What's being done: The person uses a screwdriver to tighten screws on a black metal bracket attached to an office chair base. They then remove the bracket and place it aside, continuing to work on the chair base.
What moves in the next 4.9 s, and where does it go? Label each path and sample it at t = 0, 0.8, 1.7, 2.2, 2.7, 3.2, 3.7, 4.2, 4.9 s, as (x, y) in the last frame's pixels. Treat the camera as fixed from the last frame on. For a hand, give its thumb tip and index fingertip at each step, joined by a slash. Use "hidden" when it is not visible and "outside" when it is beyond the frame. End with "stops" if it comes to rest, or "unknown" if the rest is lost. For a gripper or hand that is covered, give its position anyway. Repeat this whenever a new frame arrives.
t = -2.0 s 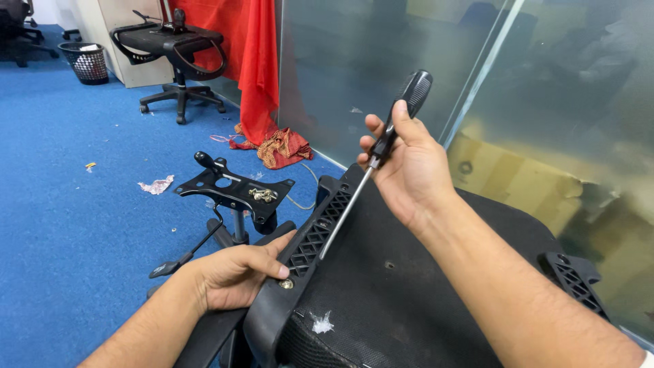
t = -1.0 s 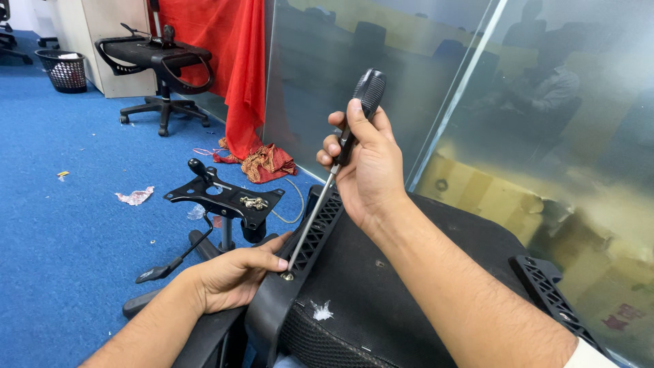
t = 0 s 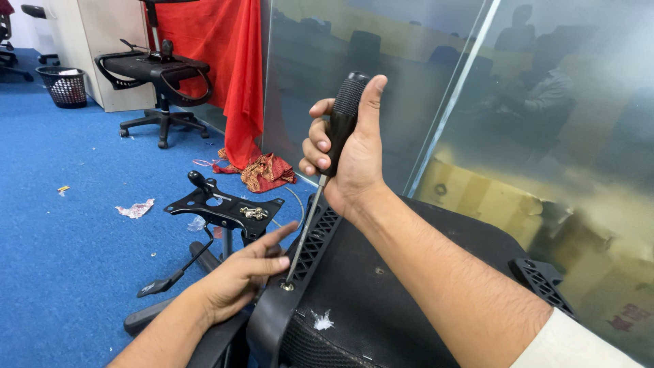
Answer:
black-handled screwdriver: (327, 170) (323, 176) (313, 164) (319, 165) (317, 168) (318, 166) (313, 170) (315, 164) (322, 163)
left hand: (289, 259)/(301, 228) (300, 242)/(313, 248) (300, 239)/(306, 237) (297, 242)/(303, 237) (276, 272)/(290, 271) (287, 274)/(290, 277) (294, 266)/(299, 269) (295, 261)/(302, 264) (296, 259)/(305, 265)
right hand: (391, 82)/(320, 118) (341, 44)/(340, 99) (317, 62)/(314, 52) (323, 73)/(323, 73) (334, 90)/(319, 62) (323, 95)/(324, 76) (328, 95)/(307, 62) (316, 96)/(321, 70) (320, 97)/(330, 61)

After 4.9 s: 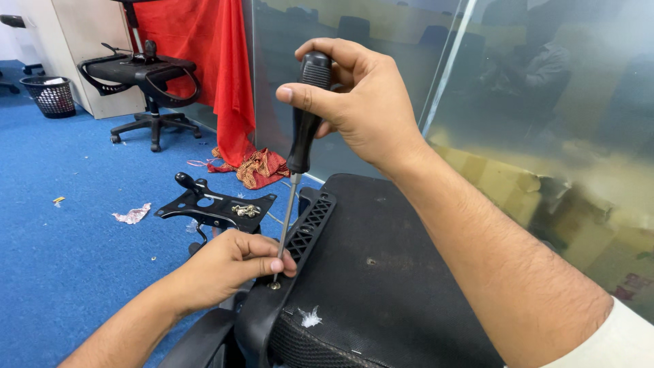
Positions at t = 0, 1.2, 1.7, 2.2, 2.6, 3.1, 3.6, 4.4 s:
black-handled screwdriver: (298, 165) (277, 169) (290, 167) (285, 166) (289, 167) (287, 165) (293, 164) (286, 165)
left hand: (282, 266)/(292, 271) (284, 248)/(290, 250) (287, 241)/(296, 244) (284, 254)/(284, 246) (286, 250)/(290, 247) (286, 250)/(285, 244) (280, 250)/(290, 245) (279, 220)/(298, 225)
right hand: (286, 95)/(296, 56) (263, 43)/(274, 83) (296, 34)/(296, 75) (276, 58)/(266, 49) (277, 70)/(279, 62) (279, 77)/(276, 53) (280, 71)/(280, 53) (291, 67)/(279, 48)

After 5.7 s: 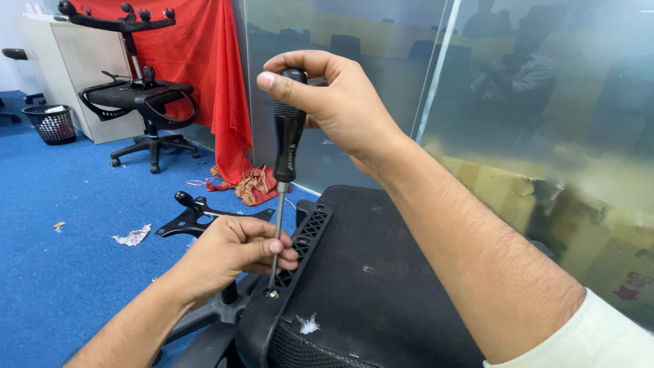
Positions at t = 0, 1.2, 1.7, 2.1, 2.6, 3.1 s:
left hand: (281, 240)/(291, 245) (281, 242)/(284, 246) (284, 245)/(286, 245) (280, 250)/(288, 252) (278, 257)/(280, 250) (277, 230)/(293, 228)

